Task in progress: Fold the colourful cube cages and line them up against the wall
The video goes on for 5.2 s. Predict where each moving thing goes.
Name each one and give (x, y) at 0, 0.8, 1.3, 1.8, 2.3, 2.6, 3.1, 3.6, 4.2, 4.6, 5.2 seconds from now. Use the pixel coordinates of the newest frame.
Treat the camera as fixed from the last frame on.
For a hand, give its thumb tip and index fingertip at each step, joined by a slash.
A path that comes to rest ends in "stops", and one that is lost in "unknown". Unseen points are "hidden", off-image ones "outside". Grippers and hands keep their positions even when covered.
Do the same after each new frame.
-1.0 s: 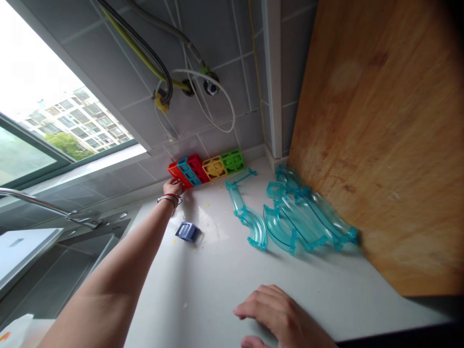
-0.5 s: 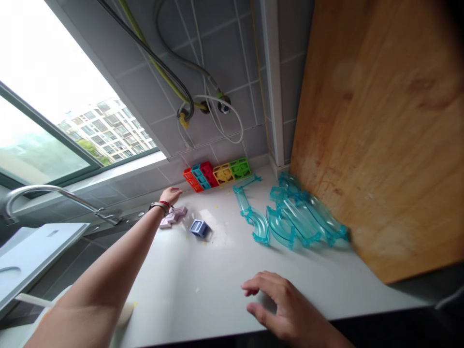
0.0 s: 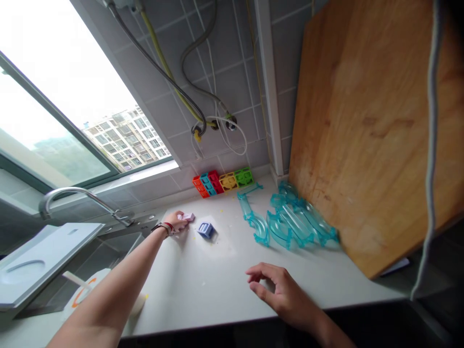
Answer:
pink snake twist puzzle: (186, 219) (193, 272) (220, 281) (228, 281) (233, 281) (234, 281) (234, 279) (234, 279) (226, 265) (231, 261) (227, 271)
left hand: (189, 221)/(185, 215) (181, 267)/(193, 250) (217, 266)/(223, 259) (218, 267)/(226, 263) (219, 269)/(222, 258) (219, 269)/(223, 259) (221, 269)/(223, 256) (234, 284)/(227, 258) (213, 266)/(216, 253) (222, 271)/(223, 253) (229, 276)/(230, 260)
right hand: (253, 287)/(247, 279) (251, 281)/(249, 272) (226, 276)/(231, 264) (234, 270)/(237, 268) (237, 265)/(240, 255) (238, 265)/(241, 254) (239, 264)/(241, 253) (239, 265)/(243, 246) (238, 263)/(239, 247) (242, 258)/(244, 240) (236, 265)/(246, 270)

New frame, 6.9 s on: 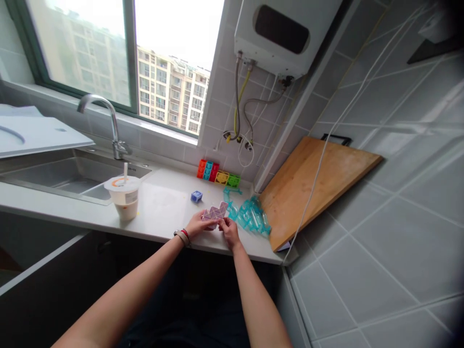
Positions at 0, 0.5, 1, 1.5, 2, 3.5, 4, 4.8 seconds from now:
left hand: (218, 221)/(216, 215) (215, 217)/(216, 219) (214, 215)/(215, 217) (215, 215)/(214, 217) (210, 211)/(210, 214) (215, 218)/(208, 212) stops

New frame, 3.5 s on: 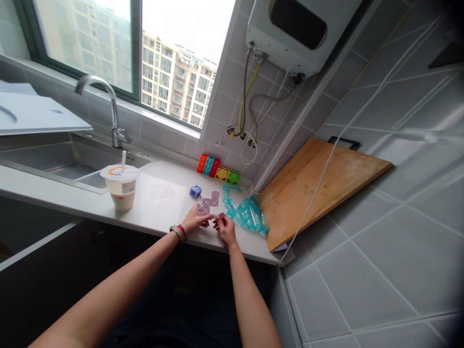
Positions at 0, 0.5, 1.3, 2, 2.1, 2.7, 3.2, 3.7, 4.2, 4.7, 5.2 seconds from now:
pink snake twist puzzle: (209, 206) (209, 206) (210, 206) (210, 206) (210, 207) (213, 206) (211, 206) (209, 203) (209, 204) (215, 207) (218, 210)
left hand: (214, 215)/(207, 208) (214, 216)/(208, 209) (215, 218)/(209, 210) (215, 217)/(211, 212) (215, 217)/(211, 213) (215, 216)/(210, 208) (214, 217)/(209, 209) (210, 213)/(208, 208) (210, 213)/(210, 208) (213, 217)/(215, 214) (216, 218)/(215, 219)
right hand: (218, 216)/(216, 220) (221, 215)/(217, 221) (224, 214)/(221, 224) (225, 213)/(221, 221) (224, 214)/(220, 224) (221, 215)/(219, 232) (217, 216)/(216, 229) (214, 219)/(212, 220) (213, 219)/(215, 217) (225, 216)/(225, 217) (218, 220)/(215, 220)

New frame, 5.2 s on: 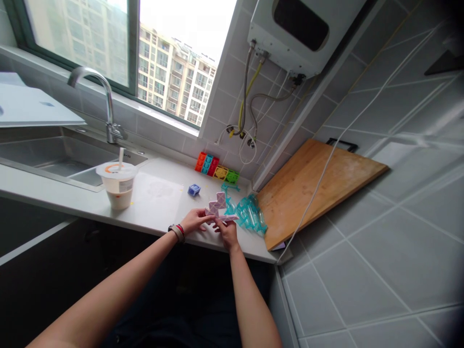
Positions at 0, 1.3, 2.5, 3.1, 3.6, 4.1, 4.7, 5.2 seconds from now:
pink snake twist puzzle: (217, 210) (207, 208) (210, 207) (215, 223) (218, 221) (219, 217) (216, 217) (216, 214)
left hand: (215, 218)/(214, 219) (207, 209)/(208, 211) (208, 207)/(208, 211) (216, 220)/(214, 223) (216, 223)/(213, 225) (215, 220)/(214, 221) (212, 217)/(212, 221) (213, 221)/(212, 212)
right hand: (216, 219)/(214, 220) (205, 227)/(205, 224) (206, 227)/(206, 229) (220, 220)/(215, 222) (225, 218)/(222, 216) (219, 221)/(217, 223) stops

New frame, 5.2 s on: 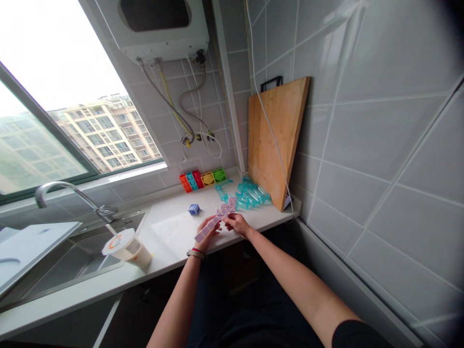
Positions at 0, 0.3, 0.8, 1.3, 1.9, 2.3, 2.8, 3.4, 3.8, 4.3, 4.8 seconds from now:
left hand: (219, 224)/(216, 217) (218, 223)/(216, 219) (216, 221)/(218, 224) (212, 220)/(215, 226) (214, 221)/(215, 224) (215, 222)/(215, 223) (222, 226)/(216, 219) (217, 223)/(216, 225) (220, 226)/(218, 223) (219, 226)/(219, 228) (219, 226)/(220, 228)
right hand: (222, 219)/(224, 222) (221, 220)/(223, 222) (222, 221)/(223, 225) (221, 225)/(223, 228) (221, 224)/(222, 226) (226, 216)/(226, 217) (224, 219)/(227, 218) (223, 222)/(223, 217) (223, 219)/(222, 217) (223, 226)/(222, 223) (223, 228)/(221, 223)

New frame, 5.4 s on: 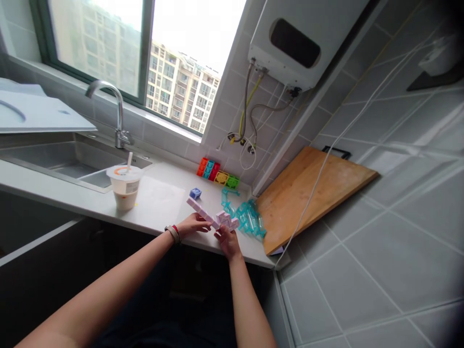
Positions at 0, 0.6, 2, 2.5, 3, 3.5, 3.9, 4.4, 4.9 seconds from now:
pink snake twist puzzle: (216, 220) (215, 219) (207, 214) (205, 213) (205, 213) (202, 213) (202, 214) (207, 217) (209, 217)
left hand: (211, 225)/(212, 223) (210, 221)/(209, 222) (201, 209)/(201, 210) (206, 214)/(207, 212) (207, 216)/(206, 213) (209, 219)/(210, 216) (210, 221)/(212, 217) (211, 225)/(212, 218) (214, 231)/(216, 223)
right hand: (221, 226)/(220, 224) (216, 227)/(219, 222) (206, 224)/(214, 213) (216, 217)/(215, 219) (215, 218)/(218, 219) (213, 219)/(212, 222) (215, 218)/(215, 220) (226, 218)/(225, 220) (227, 218)/(221, 222)

